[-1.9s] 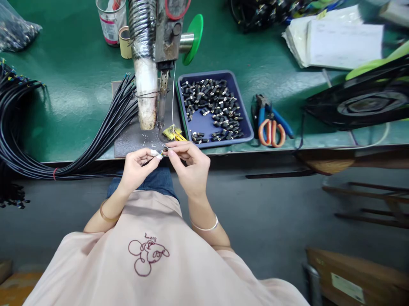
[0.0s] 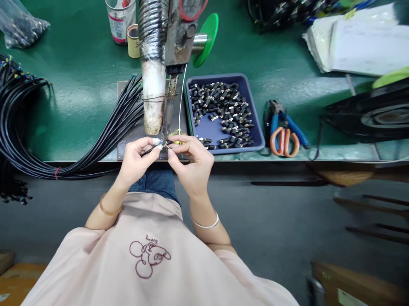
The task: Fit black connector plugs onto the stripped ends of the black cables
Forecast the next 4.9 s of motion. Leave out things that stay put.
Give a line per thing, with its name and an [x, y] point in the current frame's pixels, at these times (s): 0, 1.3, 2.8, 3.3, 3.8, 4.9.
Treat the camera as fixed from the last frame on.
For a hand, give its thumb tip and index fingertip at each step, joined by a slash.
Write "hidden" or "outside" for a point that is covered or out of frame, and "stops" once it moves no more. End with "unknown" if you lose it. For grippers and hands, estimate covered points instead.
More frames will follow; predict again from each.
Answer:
black cable with stripped end: [148, 150] [146, 163] [146, 164] [146, 167] [145, 164] [146, 164]
black connector plug: [168, 143] [167, 159] [168, 161] [168, 163] stops
thin silver solder wire: [181, 104] [183, 111] [183, 113] stops
left hand: [169, 149]/[161, 151] [165, 163]/[160, 163] [165, 165]/[157, 163] [166, 170]/[158, 167] [165, 166]/[159, 165] [167, 167]/[159, 167]
right hand: [170, 150]/[169, 157] [183, 153]/[179, 154] [170, 163]/[167, 157] [167, 159]/[168, 163] [165, 161]/[167, 164] [168, 163]/[168, 169]

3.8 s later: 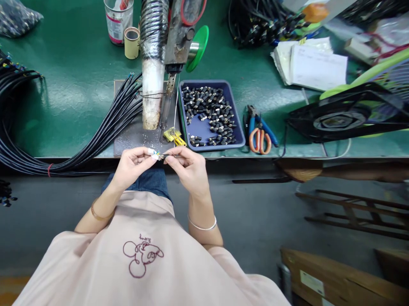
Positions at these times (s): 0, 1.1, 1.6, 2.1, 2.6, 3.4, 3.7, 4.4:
black cable with stripped end: [143, 158] [145, 158] [146, 158] [143, 148] stops
black connector plug: [164, 156] [164, 158] [164, 156] [164, 145] [164, 139] stops
left hand: [163, 158]/[156, 159] [165, 159]/[156, 161] [167, 159]/[158, 159] [163, 145]/[153, 150] [166, 139]/[156, 146] stops
right hand: [163, 155]/[163, 159] [164, 157]/[164, 163] [164, 157]/[164, 160] [171, 150]/[173, 152] [168, 147]/[168, 152] stops

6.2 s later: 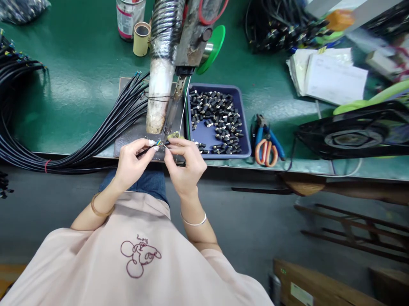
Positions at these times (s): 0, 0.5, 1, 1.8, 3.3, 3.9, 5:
black cable with stripped end: [144, 151] [145, 154] [145, 159] [144, 159] [146, 154] [147, 153] [147, 159]
black connector plug: [166, 143] [168, 147] [166, 154] [162, 156] [166, 146] [167, 145] [168, 149]
thin silver solder wire: [184, 109] [185, 110] [185, 112] [186, 120] [185, 108] [182, 107] [182, 111]
left hand: [157, 148]/[155, 151] [158, 151]/[157, 153] [159, 156]/[160, 158] [154, 157]/[158, 154] [154, 149]/[159, 150] [156, 147]/[160, 148] [156, 153]/[163, 152]
right hand: [167, 149]/[166, 155] [170, 154]/[171, 160] [170, 151]/[168, 161] [166, 162]/[159, 158] [166, 154]/[165, 160] [168, 150]/[165, 154] [171, 150]/[173, 156]

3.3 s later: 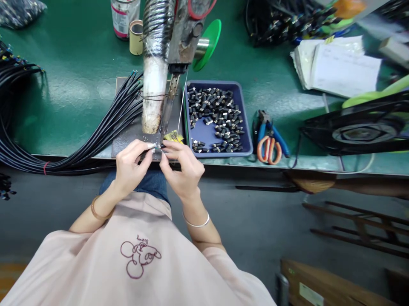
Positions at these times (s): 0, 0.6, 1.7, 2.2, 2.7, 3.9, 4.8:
left hand: [151, 149]/[156, 150] [152, 148]/[157, 148] [152, 154]/[159, 152] [149, 157]/[160, 151] [151, 158]/[162, 151] [149, 154]/[158, 152] [149, 152]/[159, 149]
right hand: [163, 154]/[162, 160] [164, 150]/[162, 154] [167, 150]/[170, 156] [166, 150]/[167, 155] stops

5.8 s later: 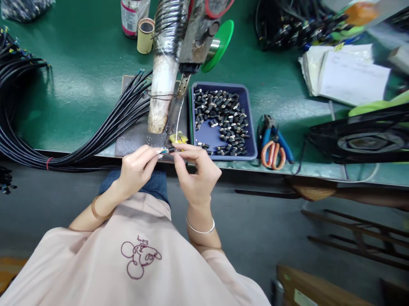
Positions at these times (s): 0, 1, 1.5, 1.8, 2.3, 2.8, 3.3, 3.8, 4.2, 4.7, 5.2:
black cable with stripped end: [150, 160] [118, 199] [136, 179] [143, 171] [108, 193] [98, 198] [146, 164] [148, 168] [145, 165] [144, 164] [144, 159]
black connector plug: [171, 150] [179, 208] [162, 172] [167, 167] [166, 199] [132, 179] [170, 160] [163, 164] [166, 164] [167, 163] [167, 155]
thin silver solder wire: [180, 110] [221, 140] [190, 123] [193, 119] [194, 131] [196, 128] [196, 119] [193, 119] [191, 120] [188, 116] [184, 113]
left hand: [158, 155]/[164, 153] [165, 214]/[159, 218] [158, 177]/[151, 179] [166, 172]/[159, 174] [141, 206]/[147, 217] [135, 186]/[131, 187] [168, 166]/[160, 165] [163, 168]/[160, 170] [165, 166]/[159, 166] [166, 163]/[155, 170] [164, 156]/[157, 162]
right hand: [175, 156]/[174, 158] [274, 277]/[217, 227] [167, 172]/[159, 166] [171, 168]/[166, 162] [204, 187]/[194, 178] [195, 175]/[186, 171] [175, 170]/[168, 162] [166, 168]/[159, 161] [169, 170]/[162, 167] [168, 162]/[165, 161] [183, 158]/[182, 148]

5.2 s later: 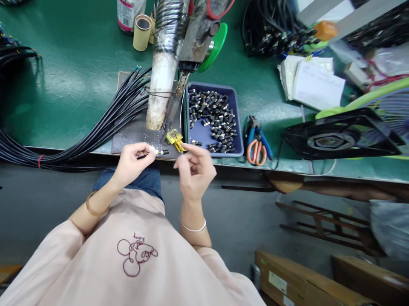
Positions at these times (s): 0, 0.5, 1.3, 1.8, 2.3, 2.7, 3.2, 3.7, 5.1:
black cable with stripped end: [142, 156] [144, 149] [144, 147] [143, 150] [145, 162] [139, 164] [139, 164] [138, 166] [141, 160]
black connector plug: [164, 152] [166, 144] [167, 140] [165, 145] [168, 161] [163, 163] [161, 156] [164, 162] [163, 159]
left hand: [162, 153]/[155, 159] [158, 147]/[156, 152] [157, 143]/[157, 148] [155, 148]/[153, 155] [159, 159]/[157, 167] [160, 169]/[154, 171] [153, 161]/[152, 165] [159, 169]/[154, 170] [156, 159]/[155, 163]
right hand: [180, 155]/[179, 145] [168, 153]/[166, 157] [167, 150]/[166, 155] [166, 155]/[166, 161] [169, 154]/[173, 168] [166, 164]/[163, 161] [158, 162]/[156, 166] [164, 164]/[163, 165] [166, 157]/[164, 163]

